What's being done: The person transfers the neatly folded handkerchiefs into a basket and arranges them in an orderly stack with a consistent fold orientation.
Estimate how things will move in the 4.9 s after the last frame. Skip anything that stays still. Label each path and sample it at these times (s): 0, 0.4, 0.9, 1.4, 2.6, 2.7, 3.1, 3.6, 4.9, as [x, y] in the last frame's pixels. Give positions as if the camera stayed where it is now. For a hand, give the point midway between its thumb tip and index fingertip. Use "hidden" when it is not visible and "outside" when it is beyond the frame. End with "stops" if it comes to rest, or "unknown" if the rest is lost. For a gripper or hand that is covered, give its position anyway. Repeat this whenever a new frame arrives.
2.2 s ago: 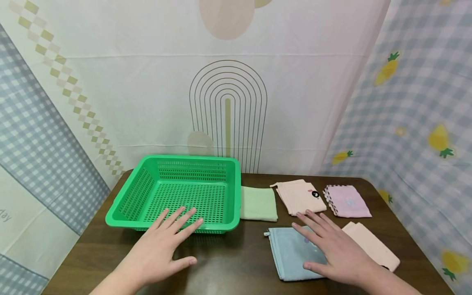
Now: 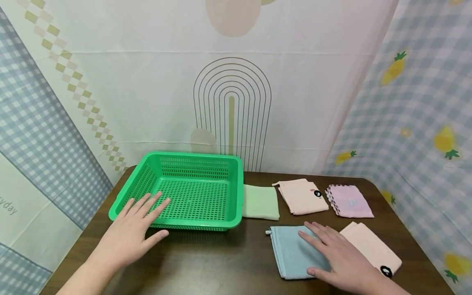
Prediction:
left hand: [172, 215] [169, 213] [166, 213] [163, 210] unknown

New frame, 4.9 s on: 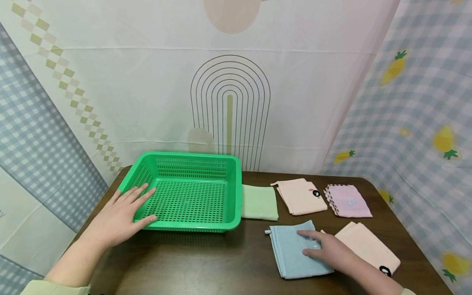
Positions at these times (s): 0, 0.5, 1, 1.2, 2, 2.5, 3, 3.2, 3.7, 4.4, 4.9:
light blue folded handkerchief: [299, 250] [299, 250] [300, 251] [299, 250] [299, 247] [299, 246] [298, 244] [298, 244] [298, 241] [294, 235] [289, 229]
right hand: [299, 242] [301, 246] [302, 246] [302, 245] [302, 242] [301, 241] [301, 239] [301, 239] [301, 236] [299, 229] [294, 225]

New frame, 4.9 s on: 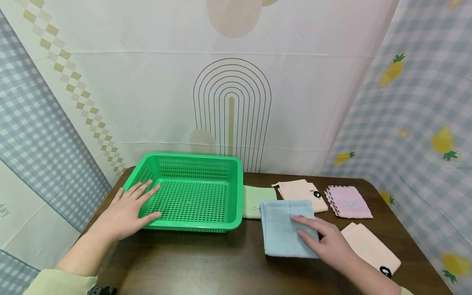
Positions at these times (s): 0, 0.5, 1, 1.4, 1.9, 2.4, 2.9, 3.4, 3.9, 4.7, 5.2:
light blue folded handkerchief: [290, 229] [286, 220] [282, 213] [280, 207] [272, 201] [262, 195] [251, 192] [240, 191] [234, 191] [222, 189] [215, 189]
right hand: [295, 224] [291, 217] [288, 209] [287, 205] [279, 198] [270, 193] [259, 189] [249, 186] [241, 185] [228, 184] [221, 184]

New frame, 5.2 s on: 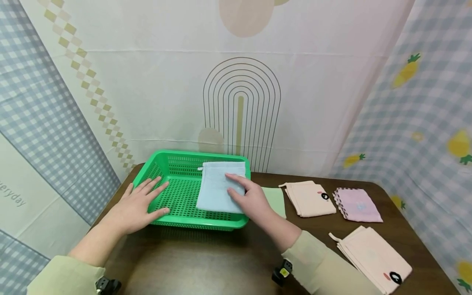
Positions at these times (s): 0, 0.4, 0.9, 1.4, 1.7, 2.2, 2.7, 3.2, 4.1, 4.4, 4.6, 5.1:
light blue folded handkerchief: [222, 187] [218, 186] [214, 185] [207, 185] [204, 185] [202, 187] [200, 190] [199, 196] [204, 201] stops
right hand: [228, 182] [224, 181] [219, 179] [211, 178] [208, 179] [207, 181] [202, 185] [205, 191] [212, 192] [212, 189] [211, 186] [207, 185]

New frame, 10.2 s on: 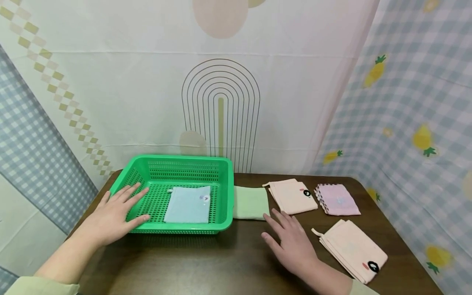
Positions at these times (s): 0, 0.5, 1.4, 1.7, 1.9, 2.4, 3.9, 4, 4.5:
right hand: [264, 223] [278, 227] [302, 232] [308, 234] [313, 233] [323, 231] [347, 228] [348, 227] [343, 230]

